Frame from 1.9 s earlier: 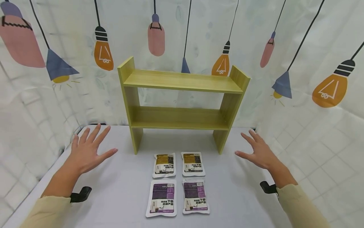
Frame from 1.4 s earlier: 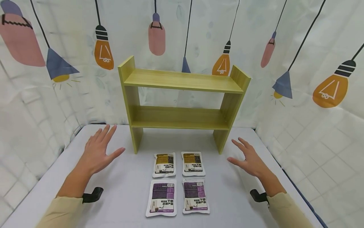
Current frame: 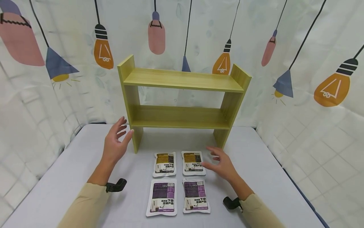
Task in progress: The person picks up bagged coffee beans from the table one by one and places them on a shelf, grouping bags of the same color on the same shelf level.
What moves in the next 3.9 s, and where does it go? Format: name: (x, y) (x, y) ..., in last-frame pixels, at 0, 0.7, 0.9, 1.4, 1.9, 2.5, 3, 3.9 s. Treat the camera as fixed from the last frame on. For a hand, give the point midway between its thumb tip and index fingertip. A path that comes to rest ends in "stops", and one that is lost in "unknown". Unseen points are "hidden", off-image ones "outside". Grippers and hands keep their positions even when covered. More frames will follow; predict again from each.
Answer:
left hand: (121, 124) (120, 116) (121, 113) (122, 111) stops
right hand: (199, 157) (191, 158) (189, 159) (187, 162) stops

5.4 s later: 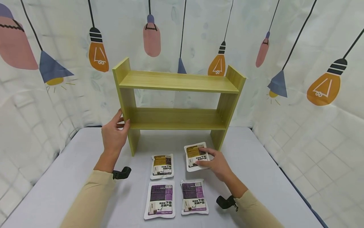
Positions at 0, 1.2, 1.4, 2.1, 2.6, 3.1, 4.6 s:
orange and white coffee bag: (197, 156) (201, 150) (202, 149) (207, 142) (208, 136) (210, 131) (215, 108)
right hand: (192, 157) (197, 150) (198, 149) (204, 141) (206, 136) (207, 131) (213, 107)

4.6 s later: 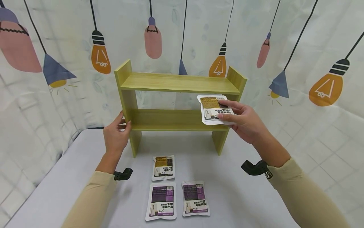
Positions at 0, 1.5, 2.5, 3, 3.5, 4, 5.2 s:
orange and white coffee bag: (216, 109) (216, 93) (215, 89) (215, 88) (213, 85) (212, 84) (211, 82)
right hand: (214, 108) (214, 92) (213, 89) (214, 87) (213, 86) stops

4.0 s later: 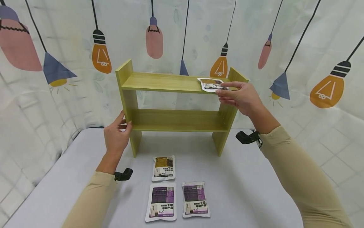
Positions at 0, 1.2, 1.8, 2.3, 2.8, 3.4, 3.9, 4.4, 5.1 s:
right hand: (215, 86) (213, 85) (213, 85) (214, 89) (211, 104) (202, 122) (195, 134) (183, 144) (170, 152)

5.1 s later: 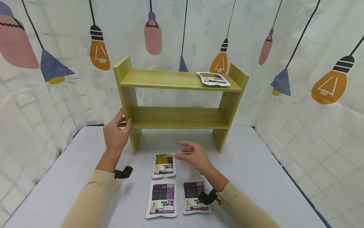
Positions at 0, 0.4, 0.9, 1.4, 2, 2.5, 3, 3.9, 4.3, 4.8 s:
right hand: (169, 150) (164, 155) (161, 161) (159, 162) (156, 163) stops

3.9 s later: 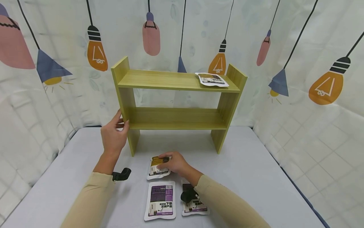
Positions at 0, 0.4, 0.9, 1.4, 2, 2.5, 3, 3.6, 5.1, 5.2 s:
orange and white coffee bag: (159, 167) (159, 167) (160, 165) (161, 161) (166, 156) (172, 147) (174, 140) (175, 136) (171, 125) (171, 124)
right hand: (150, 165) (151, 166) (152, 164) (155, 159) (160, 153) (168, 145) (170, 137) (171, 133) (168, 121) (168, 119)

